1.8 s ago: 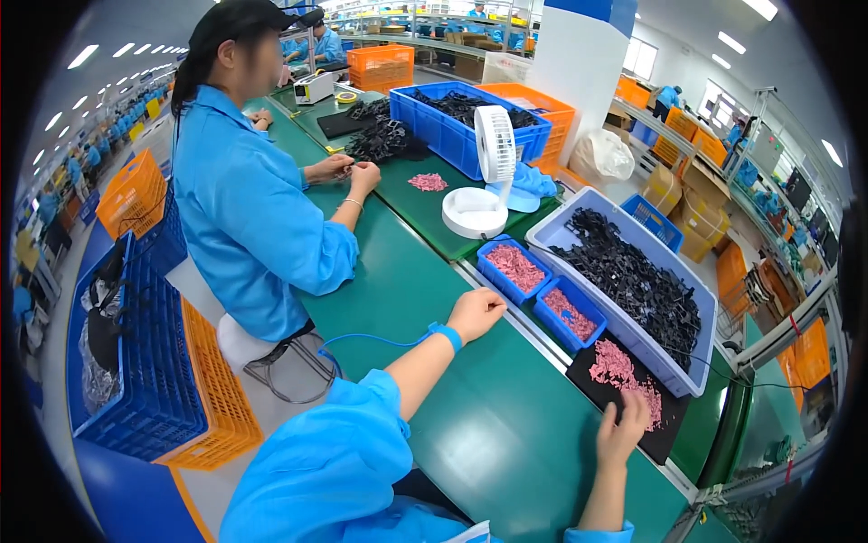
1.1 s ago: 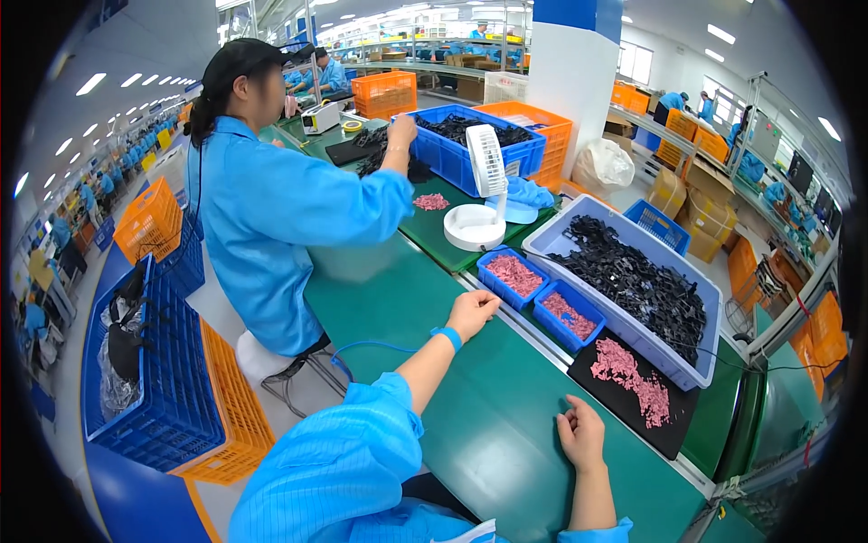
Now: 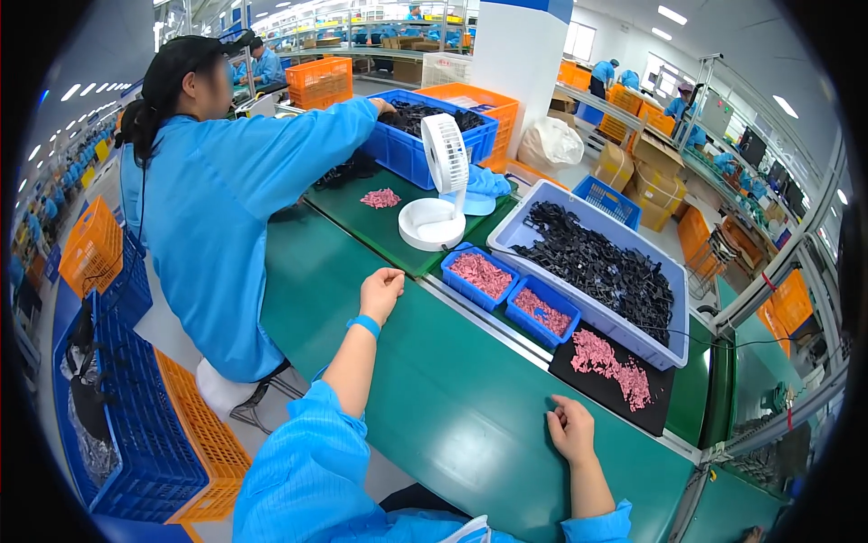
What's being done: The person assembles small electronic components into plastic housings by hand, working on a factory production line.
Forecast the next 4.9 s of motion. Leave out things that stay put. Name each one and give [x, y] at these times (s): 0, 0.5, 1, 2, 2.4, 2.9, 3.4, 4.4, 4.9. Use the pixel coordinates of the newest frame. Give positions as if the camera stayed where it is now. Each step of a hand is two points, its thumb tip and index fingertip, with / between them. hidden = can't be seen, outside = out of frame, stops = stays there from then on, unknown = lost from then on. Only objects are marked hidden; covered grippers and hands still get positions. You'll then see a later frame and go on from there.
bunch of black plastic housings: hidden hidden hidden hidden hidden [456, 357] [487, 387] [681, 443] [684, 408]
left hand: [401, 275]/[401, 275] [400, 280]/[400, 279] [391, 273]/[392, 272] [382, 267]/[382, 267] [308, 276]/[337, 272] [446, 374]/[448, 312] [478, 410]/[496, 366] [671, 436]/[699, 419] [669, 425]/[686, 406]
right hand: [549, 415]/[554, 401] [548, 417]/[552, 403] [557, 409]/[560, 399] [685, 372]/[679, 369] [665, 390]/[660, 384] [516, 379]/[529, 357] [482, 397]/[504, 370] [700, 423]/[697, 416] [705, 397]/[697, 388]

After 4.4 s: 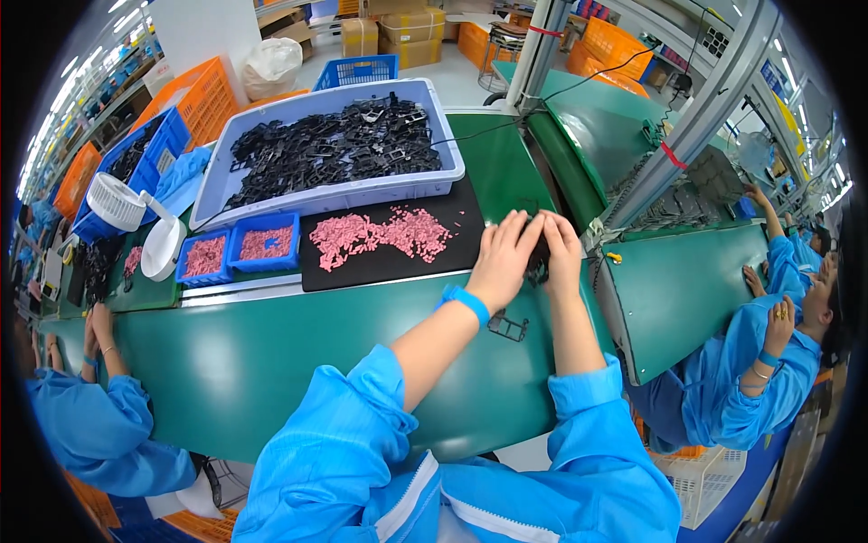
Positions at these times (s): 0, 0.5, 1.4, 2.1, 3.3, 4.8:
bunch of black plastic housings: [537, 255] [519, 212] [500, 210] stops
black plastic housing: [507, 326] [507, 326] [379, 341] [364, 328] [357, 314] [348, 305]
left hand: [518, 254]/[537, 218] [508, 243]/[512, 213] [375, 348]/[379, 328] [364, 326]/[357, 298] [352, 304]/[358, 292] [346, 304]/[350, 300]
right hand: [547, 219]/[540, 213] [541, 185]/[529, 180] [511, 185]/[510, 182] [393, 239]/[394, 237] [368, 297]/[369, 292] [463, 227]/[468, 223]

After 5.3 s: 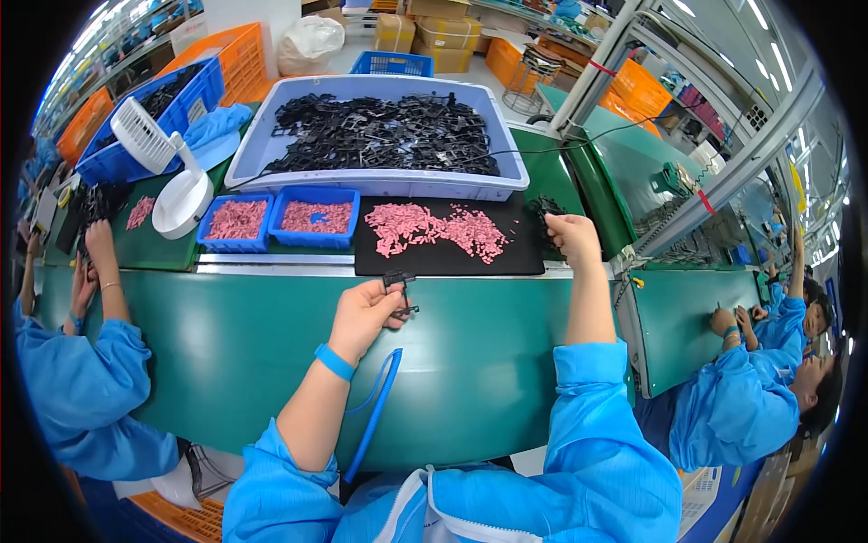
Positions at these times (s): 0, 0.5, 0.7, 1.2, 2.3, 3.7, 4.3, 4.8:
black plastic housing: [399, 293] [397, 279] [387, 277] [383, 276] [404, 297] [396, 280] hidden hidden
black plastic housing: [545, 210] [401, 281] [389, 275] [384, 273] [405, 295] [396, 278] hidden hidden
black plastic housing: hidden hidden hidden hidden hidden [542, 210] [390, 279] [380, 273]
left hand: [399, 294]/[403, 291] [385, 273]/[397, 281] [385, 273]/[392, 277] [384, 275]/[388, 280] [403, 291]/[405, 289] [399, 282]/[400, 285] [389, 275]/[394, 283] [384, 274]/[386, 281]
right hand: [547, 217]/[549, 226] [417, 302]/[418, 293] [409, 288]/[410, 279] [422, 241]/[425, 236] [418, 275]/[421, 266] [555, 205]/[552, 207] [413, 299]/[410, 292] [417, 242]/[417, 237]

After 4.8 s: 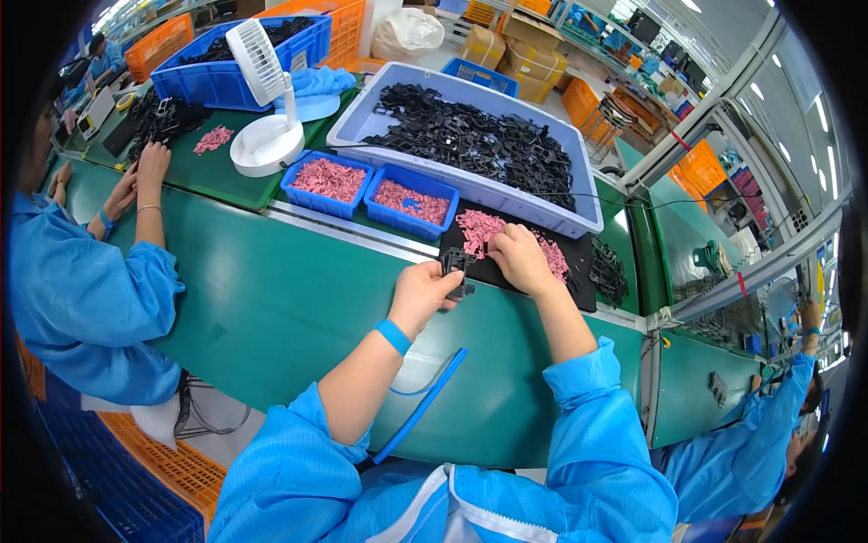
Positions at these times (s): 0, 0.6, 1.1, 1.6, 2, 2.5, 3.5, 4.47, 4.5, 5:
black plastic housing: [457, 271] [463, 281] [465, 287] [471, 286] [467, 284] [461, 270] [464, 278] stops
left hand: [461, 274]/[460, 281] [465, 284]/[461, 290] [467, 282]/[467, 289] [465, 283]/[467, 291] [456, 278]/[464, 282] [463, 278]/[459, 275] [467, 283]/[462, 280] [467, 287]/[462, 282] stops
right hand: [493, 253]/[495, 248] [492, 275]/[497, 271] [489, 277]/[493, 275] [512, 267]/[513, 267] [485, 301]/[489, 298] [493, 280]/[500, 276] [488, 282]/[495, 275] [486, 283]/[492, 277] stops

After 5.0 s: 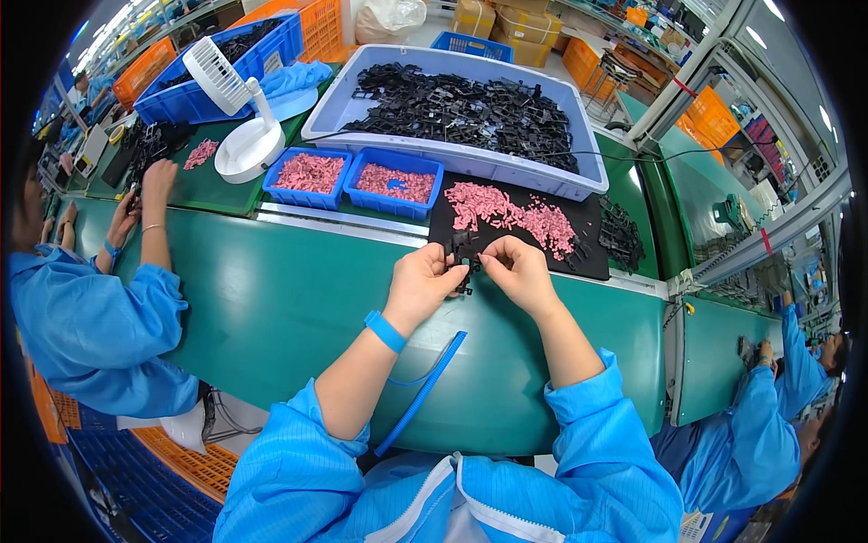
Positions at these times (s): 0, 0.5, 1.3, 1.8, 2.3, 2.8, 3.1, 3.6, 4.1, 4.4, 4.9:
black plastic housing: [578, 252] [578, 252] [578, 252] [578, 252] [578, 252] [580, 248] [583, 251] [465, 248] [425, 234] [440, 242] [459, 265]
left hand: [463, 270]/[457, 266] [462, 268]/[456, 264] [461, 267]/[456, 263] [465, 263]/[462, 263] [454, 259]/[462, 273] [457, 262]/[460, 264] [457, 260]/[460, 264] [454, 246]/[464, 245] [430, 232]/[435, 227] [446, 243]/[449, 239] [464, 265]/[461, 268]
right hand: [485, 259]/[489, 257] [486, 260]/[489, 258] [484, 264]/[485, 260] [485, 261]/[491, 248] [483, 266]/[480, 248] [565, 261]/[580, 257] [579, 264]/[589, 267] [485, 267]/[479, 275] [501, 232]/[504, 231] [505, 222]/[508, 219] [487, 262]/[489, 257]

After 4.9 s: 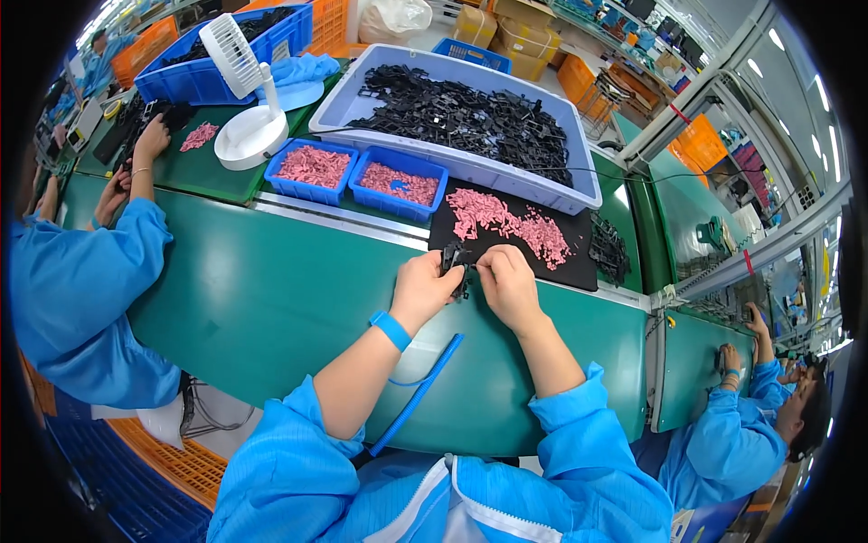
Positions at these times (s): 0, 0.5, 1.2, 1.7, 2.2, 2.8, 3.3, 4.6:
black plastic housing: hidden hidden hidden hidden [619, 210] [462, 253] [451, 249] [451, 261]
left hand: [460, 269]/[456, 273] [462, 271]/[463, 266] [462, 276]/[465, 271] [458, 270]/[462, 268] [457, 267]/[460, 261] [453, 248]/[459, 247] [452, 254]/[455, 244] [454, 266]/[455, 261]
right hand: [483, 268]/[486, 263] [481, 270]/[485, 264] [479, 273]/[486, 265] [602, 227]/[607, 221] [613, 219]/[614, 220] [485, 257]/[484, 259] [484, 252]/[484, 248] [475, 262]/[479, 259]

